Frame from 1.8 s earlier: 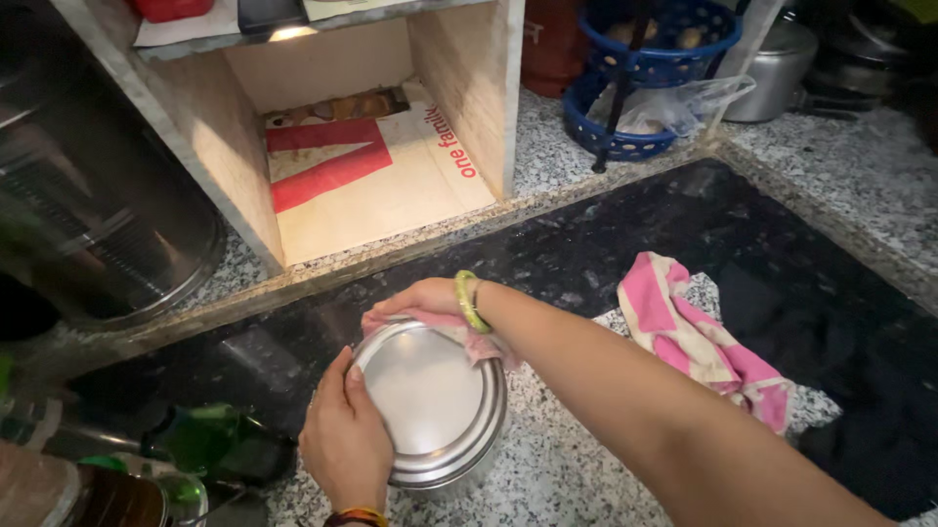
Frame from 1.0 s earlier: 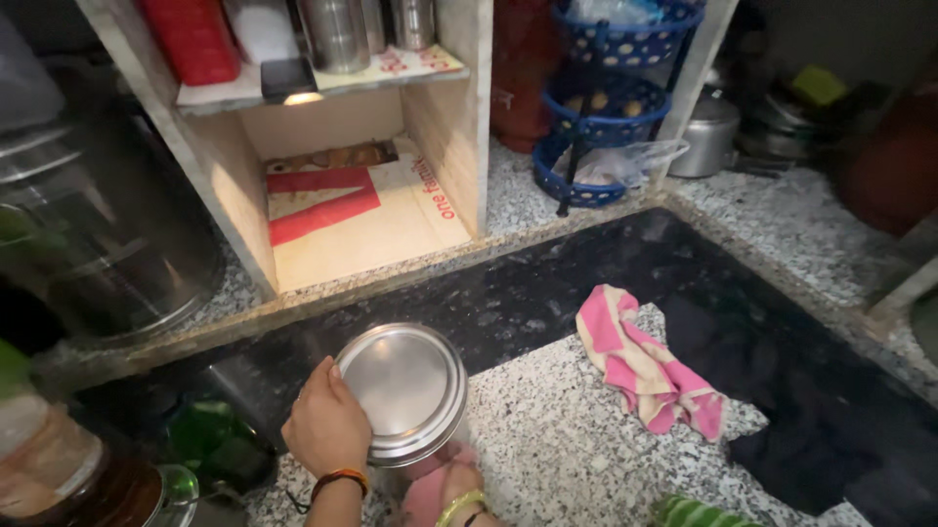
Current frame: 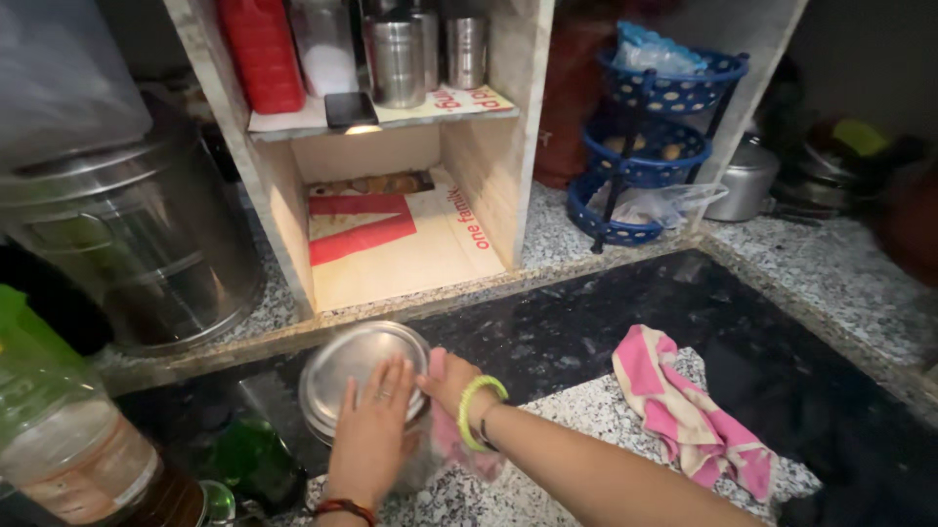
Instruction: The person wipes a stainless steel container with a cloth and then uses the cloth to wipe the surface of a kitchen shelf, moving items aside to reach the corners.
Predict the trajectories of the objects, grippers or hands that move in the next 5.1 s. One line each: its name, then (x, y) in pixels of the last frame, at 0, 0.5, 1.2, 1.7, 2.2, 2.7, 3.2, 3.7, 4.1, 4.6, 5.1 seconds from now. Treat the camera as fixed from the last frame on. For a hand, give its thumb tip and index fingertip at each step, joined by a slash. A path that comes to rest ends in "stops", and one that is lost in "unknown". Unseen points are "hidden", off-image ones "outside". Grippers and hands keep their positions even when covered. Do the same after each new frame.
round lidded stainless steel container: (369, 395) (359, 397) (308, 389) (287, 388) (292, 373) (277, 374) stops
small pale pink wiping cloth: (454, 425) (415, 357) (372, 348) (332, 323) (356, 379) (452, 348) (505, 241) (488, 239) (473, 239) (472, 260) (494, 276)
red and cream printed shelf liner: (396, 237) (396, 237) (396, 237) (396, 237) (396, 237) (396, 237) (396, 237) (396, 237) (409, 249) (407, 249) (409, 265)
left hand: (417, 434)/(410, 360) (401, 417)/(391, 344) (372, 362)/(335, 309) (340, 355)/(309, 309) (327, 386)/(302, 327) (381, 326)/(383, 309) (435, 256)/(418, 248) (453, 295)/(438, 282) (469, 296)/(435, 262) (468, 311)/(435, 269) (437, 319)/(438, 304)
right hand: (420, 380)/(438, 371) (379, 332)/(385, 322) (341, 317)/(337, 293) (317, 315)/(316, 287) (347, 381)/(334, 341) (419, 335)/(398, 292) (492, 220)/(468, 217) (500, 233)/(486, 230) (486, 248)/(472, 232) (488, 276)/(468, 262) (487, 268)/(483, 266)

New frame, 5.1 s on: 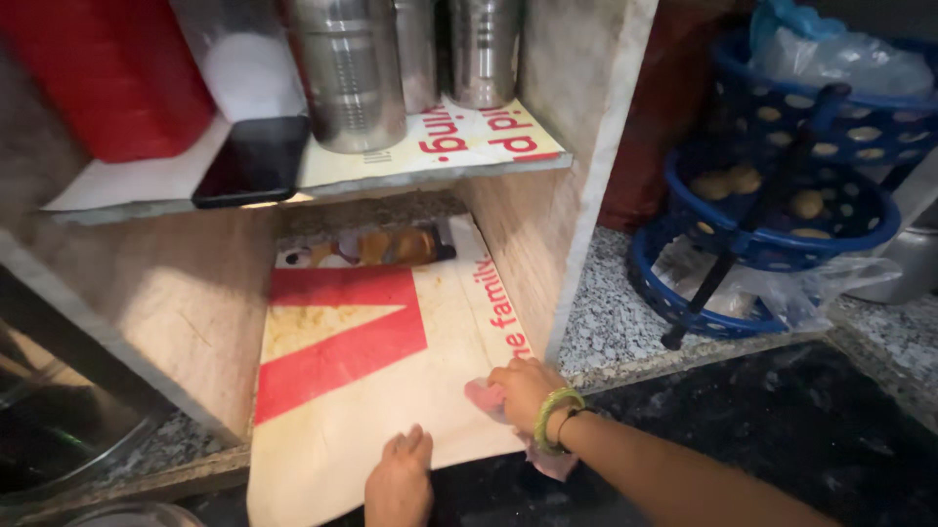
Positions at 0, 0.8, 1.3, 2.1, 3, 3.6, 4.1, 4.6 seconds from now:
small pale pink wiping cloth: (510, 411) (494, 516) outside outside (378, 309) (378, 324) (416, 297) (459, 291)
red and cream printed shelf liner: (388, 351) (402, 429) (425, 511) outside outside stops
left hand: (417, 460)/(422, 433) outside outside outside (364, 358)/(338, 345) (366, 338)/(344, 331) (380, 339)/(354, 336) (377, 330)/(351, 331)
right hand: (498, 398)/(494, 389) outside/(505, 515) outside outside (380, 355)/(365, 328) (386, 365)/(376, 358) (398, 321)/(386, 311) (446, 321)/(428, 310)

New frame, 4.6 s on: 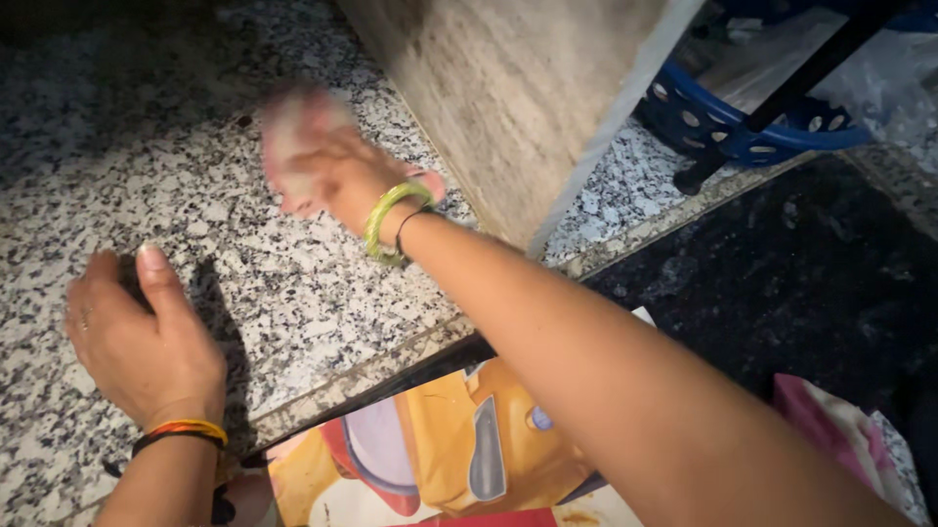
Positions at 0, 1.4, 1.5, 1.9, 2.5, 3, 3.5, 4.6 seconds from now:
small pale pink wiping cloth: (319, 146) (334, 133) (340, 121) (74, 162) (271, 127) (27, 444) (317, 291) (238, 358)
left hand: (147, 246)/(98, 254) (281, 164)/(293, 135) (291, 156)/(313, 136) (194, 138)/(193, 122) (288, 181)/(257, 141) (144, 420)/(8, 428) (156, 382)/(111, 351) (65, 247)/outside
right hand: (307, 201)/(272, 187) (303, 225)/(296, 208) (310, 219)/(295, 207) (297, 195)/(283, 187) (288, 151)/(303, 123) (256, 313)/(274, 259) (218, 372)/(208, 317) (128, 439)/(92, 411)

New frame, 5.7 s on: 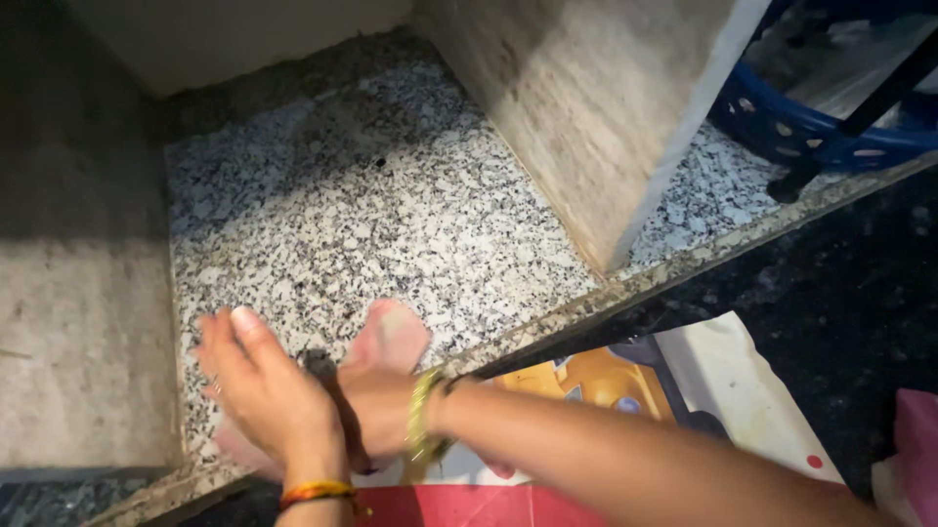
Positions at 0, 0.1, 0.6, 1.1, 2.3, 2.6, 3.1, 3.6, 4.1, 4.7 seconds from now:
small pale pink wiping cloth: (352, 369) (394, 326) (384, 250) (490, 192) (392, 295) (460, 182) (311, 286) (467, 139) (427, 132) (321, 209)
left hand: (245, 319)/(223, 312) (271, 317)/(243, 313) (313, 340)/(261, 328) (318, 328)/(271, 324) (308, 345)/(290, 334) (308, 352)/(288, 333) (300, 346)/(273, 325) (353, 277)/(291, 274) (346, 227)/(291, 231) (340, 230)/(308, 236)
right hand: (315, 449)/(279, 416) (389, 384)/(355, 374) (359, 311)/(340, 261) (453, 234)/(454, 192) (365, 343)/(352, 302) (441, 245)/(431, 197) (301, 345)/(277, 305) (422, 174)/(430, 138) (415, 177)/(407, 157) (297, 238)/(275, 227)

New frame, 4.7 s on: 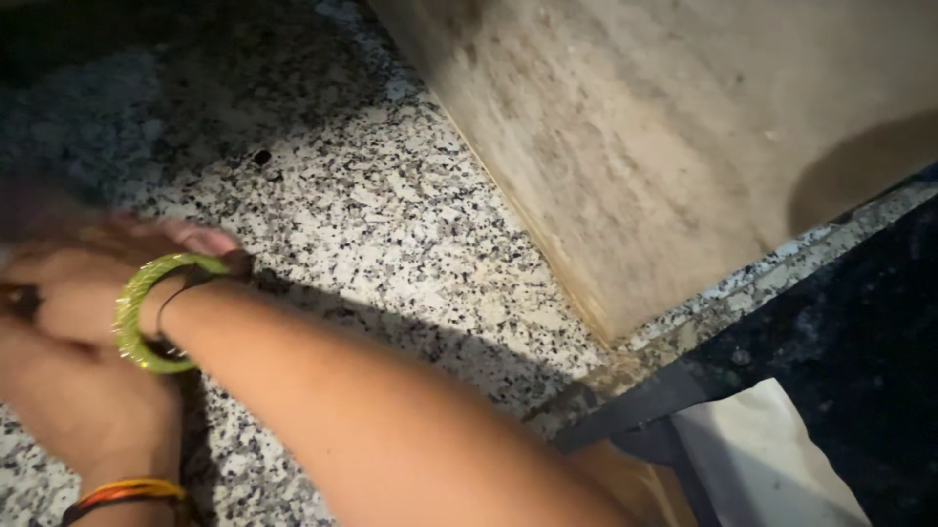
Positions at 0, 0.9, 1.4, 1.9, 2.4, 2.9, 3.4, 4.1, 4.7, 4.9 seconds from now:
small pale pink wiping cloth: (125, 234) (6, 188) (86, 202) outside outside (213, 323) outside hidden hidden outside
left hand: (120, 298)/(64, 301) (81, 231)/(87, 237) (218, 248)/(176, 191) (14, 353)/outside (91, 328)/outside (239, 385)/(85, 272) outside unknown
right hand: (60, 293)/(24, 269) (273, 233)/(249, 176) (260, 231)/(250, 174) (272, 220)/(256, 169) (283, 224)/(267, 176) (170, 337)/(181, 255) outside unknown

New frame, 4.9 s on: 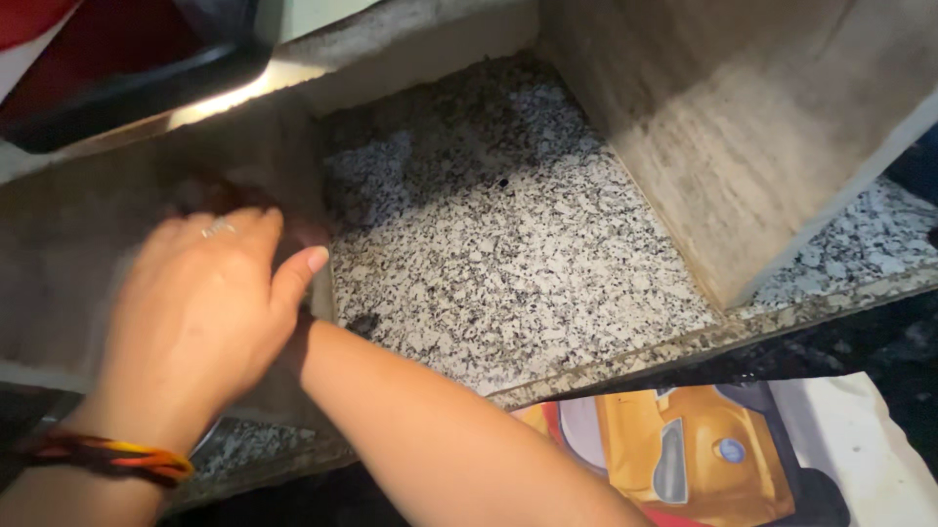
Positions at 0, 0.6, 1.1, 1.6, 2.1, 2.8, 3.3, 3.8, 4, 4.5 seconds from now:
small pale pink wiping cloth: (256, 220) (297, 281) (331, 344) (312, 285) (355, 432) (635, 249) (817, 55) (732, 201) (843, 34) hidden
left hand: (313, 259)/(260, 257) (324, 278)/(261, 259) (343, 310)/(267, 282) (354, 289)/(286, 284) (351, 359)/(326, 355) (609, 191)/(598, 217) outside/(822, 3) (746, 151)/(738, 153) (777, 71)/(795, 23) (730, 296)/(727, 280)
right hand: (288, 293)/(290, 272) (208, 398)/(198, 356) (293, 430)/(289, 402) (277, 393)/(274, 370) (372, 502)/(360, 491) (677, 234)/(683, 188) (796, 206)/(847, 121) (786, 203)/(787, 144) (856, 158)/(858, 116) (813, 185)/(816, 139)

